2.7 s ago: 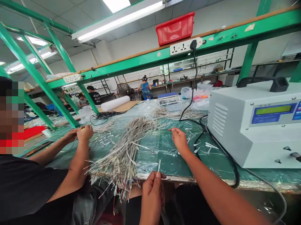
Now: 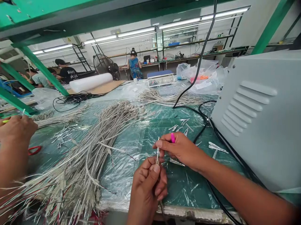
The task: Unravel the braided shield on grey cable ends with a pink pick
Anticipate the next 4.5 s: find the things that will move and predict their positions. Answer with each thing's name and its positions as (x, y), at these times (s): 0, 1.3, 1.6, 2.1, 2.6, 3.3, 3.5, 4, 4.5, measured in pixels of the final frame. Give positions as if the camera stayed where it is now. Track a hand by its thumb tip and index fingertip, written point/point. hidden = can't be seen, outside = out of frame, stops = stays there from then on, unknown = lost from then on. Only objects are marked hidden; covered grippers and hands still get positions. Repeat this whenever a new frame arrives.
pink pick: (173, 138) (180, 145) (179, 145) (188, 138) (194, 145) (190, 154) (189, 154) (189, 153) (194, 143)
grey cable with braided shield: (158, 164) (166, 155) (165, 156) (163, 159) (162, 158) (161, 158) (161, 158) (161, 158) (165, 158)
left hand: (161, 164)/(163, 163) (169, 156)/(167, 157) (168, 158)/(166, 158) (162, 155)/(164, 156) (163, 156)/(166, 153) (160, 156)/(165, 153) (160, 156)/(165, 153) (161, 156)/(165, 153) (166, 156)/(170, 154)
right hand: (154, 142)/(157, 153) (163, 143)/(165, 151) (163, 145)/(172, 155) (171, 133)/(173, 146) (181, 137)/(172, 149) (175, 145)/(168, 158) (174, 146)/(169, 158) (173, 146)/(168, 157) (176, 136)/(170, 132)

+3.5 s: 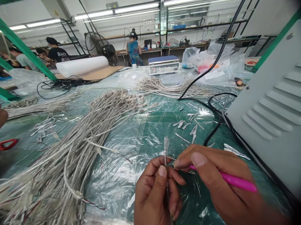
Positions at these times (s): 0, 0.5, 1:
pink pick: (220, 176) (219, 175) (230, 159)
left hand: (166, 165)/(173, 162) (167, 165)/(172, 161) (173, 166)/(178, 163)
right hand: (191, 158)/(181, 176) (189, 158)/(180, 174) (194, 143)/(184, 134)

